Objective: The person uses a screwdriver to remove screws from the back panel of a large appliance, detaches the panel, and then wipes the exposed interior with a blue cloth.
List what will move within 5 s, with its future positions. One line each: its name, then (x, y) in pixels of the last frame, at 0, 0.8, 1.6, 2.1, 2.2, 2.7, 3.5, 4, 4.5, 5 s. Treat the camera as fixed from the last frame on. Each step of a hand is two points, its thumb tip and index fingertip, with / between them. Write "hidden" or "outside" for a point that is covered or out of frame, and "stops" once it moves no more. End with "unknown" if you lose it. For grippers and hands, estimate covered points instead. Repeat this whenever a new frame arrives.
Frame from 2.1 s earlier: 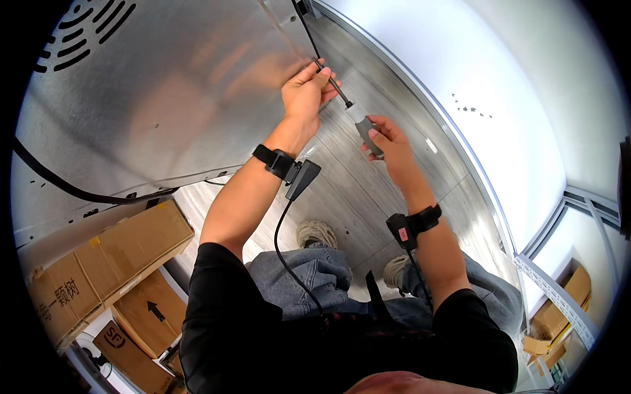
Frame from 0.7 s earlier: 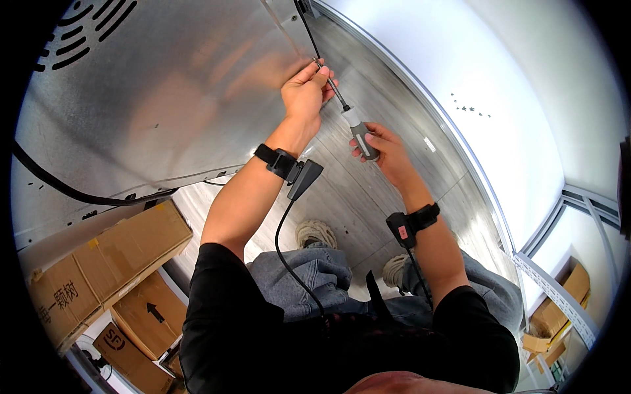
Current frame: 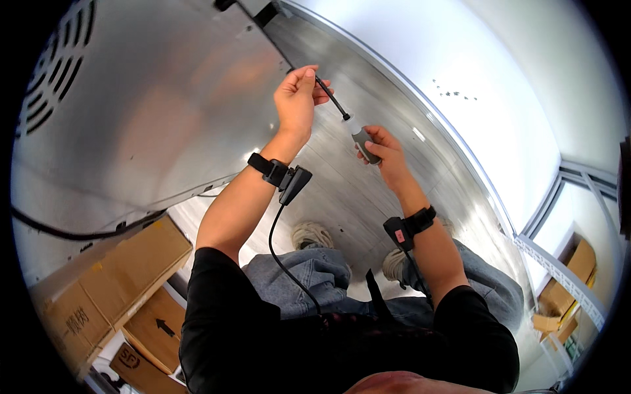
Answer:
gray-handled screwdriver: (352, 124) (428, 164) (363, 135) (335, 121) (335, 121) (336, 120) (336, 120) (337, 117) (333, 121) (334, 121)
small metal screw: (314, 75) (430, 86) hidden hidden hidden hidden hidden hidden hidden hidden
left hand: (310, 70)/(318, 69) (427, 89)/(426, 87) (329, 96)/(343, 96) (301, 90)/(309, 87) (301, 90)/(307, 87) (301, 88)/(307, 85) (302, 89)/(306, 85) (310, 85)/(310, 90) (308, 85)/(310, 88) (309, 84)/(309, 85)
right hand: (368, 141)/(361, 131) (435, 182)/(427, 174) (376, 149)/(371, 145) (355, 131)/(349, 131) (355, 130)/(349, 130) (357, 129)/(350, 131) (359, 129)/(350, 133) (354, 127)/(353, 122) (343, 140)/(347, 130) (345, 140)/(348, 127)

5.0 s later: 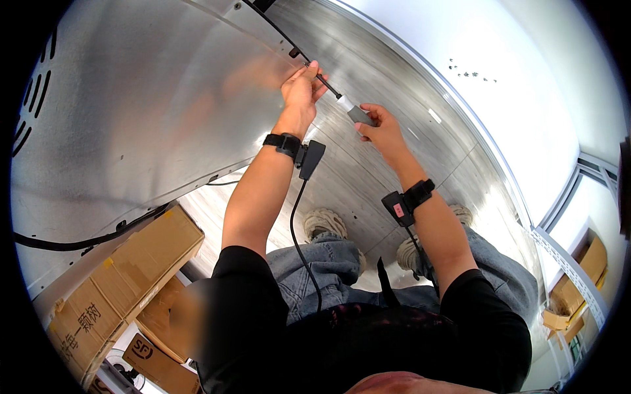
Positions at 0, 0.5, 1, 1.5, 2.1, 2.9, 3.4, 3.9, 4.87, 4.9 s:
gray-handled screwdriver: (345, 102) (345, 102) (345, 104) (349, 104) (417, 115) (433, 133) (385, 114) (352, 119) (348, 108) (349, 108)
small metal screw: (306, 63) (305, 64) (305, 63) (306, 64) (399, 58) (436, 58) hidden hidden hidden hidden
left hand: (316, 64)/(317, 65) (315, 66)/(316, 64) (311, 68)/(315, 63) (306, 67)/(315, 64) (398, 50)/(398, 53) (434, 61)/(435, 57) (352, 73)/(361, 76) (319, 91)/(325, 89) (322, 80)/(322, 79) (322, 80)/(322, 79)
right hand: (357, 122)/(361, 109) (356, 124)/(360, 108) (359, 121)/(359, 111) (359, 128)/(364, 113) (418, 134)/(421, 127) (432, 151)/(435, 146) (392, 131)/(392, 126) (367, 130)/(367, 129) (369, 123)/(364, 122) (369, 123)/(364, 122)

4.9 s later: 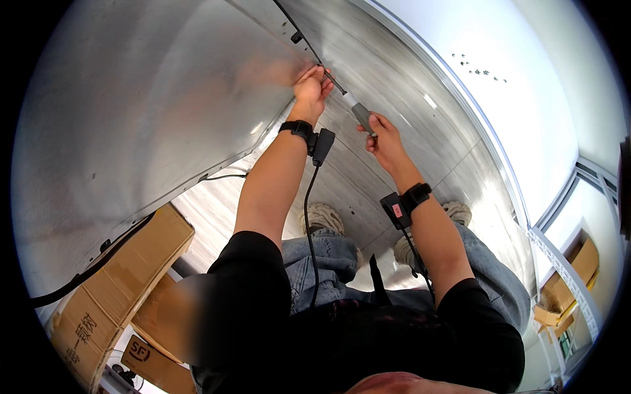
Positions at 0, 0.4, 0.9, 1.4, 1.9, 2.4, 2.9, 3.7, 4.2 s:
right hand: (371, 115)/(365, 114) (374, 112)/(365, 113) (375, 112)/(365, 114) (361, 113)/(363, 107) (357, 120)/(365, 100) (356, 123)/(361, 102) (355, 123)/(361, 102) (356, 121)/(360, 103) (355, 122)/(358, 108)

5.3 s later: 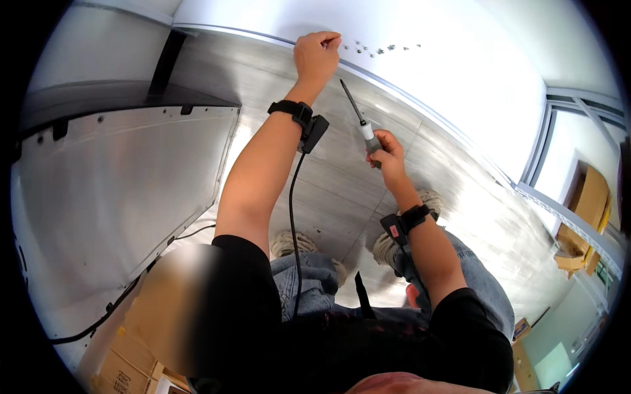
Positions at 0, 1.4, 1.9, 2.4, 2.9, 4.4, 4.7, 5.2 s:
gray-handled screwdriver: (367, 131) (246, 220) (236, 230) (234, 229) (232, 229) (238, 221) (235, 226) (236, 228)
left hand: (338, 40)/(337, 37) (205, 211)/(211, 203) (199, 213)/(202, 205) (197, 212)/(201, 204) (197, 212)/(201, 206) (204, 210)/(203, 207) stops
right hand: (372, 153)/(369, 136) (263, 230)/(259, 219) (254, 239)/(251, 230) (251, 234)/(248, 231) (251, 234)/(246, 231) (252, 241)/(248, 226) (250, 239)/(246, 228) (249, 236)/(247, 230)

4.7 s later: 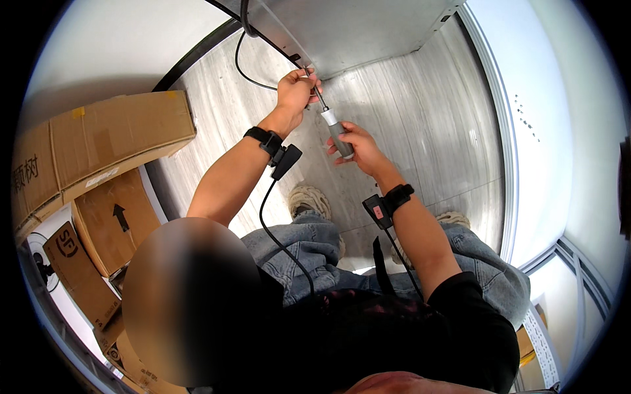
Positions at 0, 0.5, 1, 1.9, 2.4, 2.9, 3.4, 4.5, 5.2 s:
gray-handled screwdriver: (329, 116) (329, 118) (330, 118) (414, 118) (478, 134) (478, 134) (380, 120) (335, 115) (333, 117)
small metal screw: (306, 68) (306, 68) (305, 69) (418, 67) (501, 91) (501, 89) hidden hidden hidden
left hand: (316, 75)/(314, 73) (315, 75)/(315, 73) (311, 74)/(313, 73) (420, 58)/(419, 63) (499, 92)/(498, 89) (496, 92)/(499, 88) (366, 76)/(377, 77) (315, 82)/(321, 80) (323, 84)/(321, 86)
right hand: (336, 138)/(333, 127) (339, 134)/(331, 129) (335, 137)/(331, 130) (412, 137)/(412, 123) (470, 144)/(472, 135) (470, 144)/(472, 135) (380, 137)/(381, 130) (350, 132)/(345, 134) (336, 138)/(344, 135)

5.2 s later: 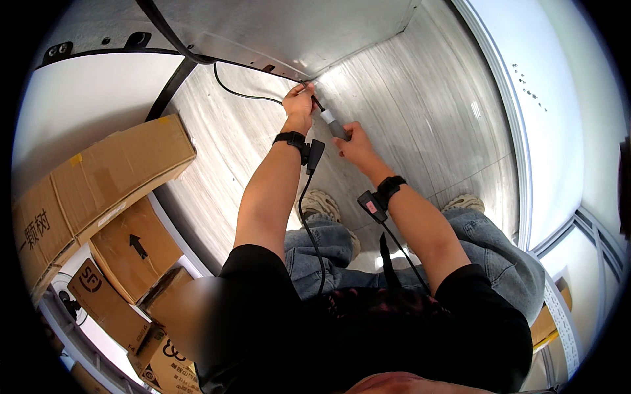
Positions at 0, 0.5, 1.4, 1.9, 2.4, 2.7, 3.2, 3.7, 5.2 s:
right hand: (334, 137)/(342, 132) (331, 141)/(340, 127) (335, 146)/(340, 130) (331, 154)/(337, 139) (332, 150)/(340, 127) (334, 148)/(341, 131) (336, 147)/(340, 128) (329, 151)/(333, 136) (337, 146)/(344, 127)

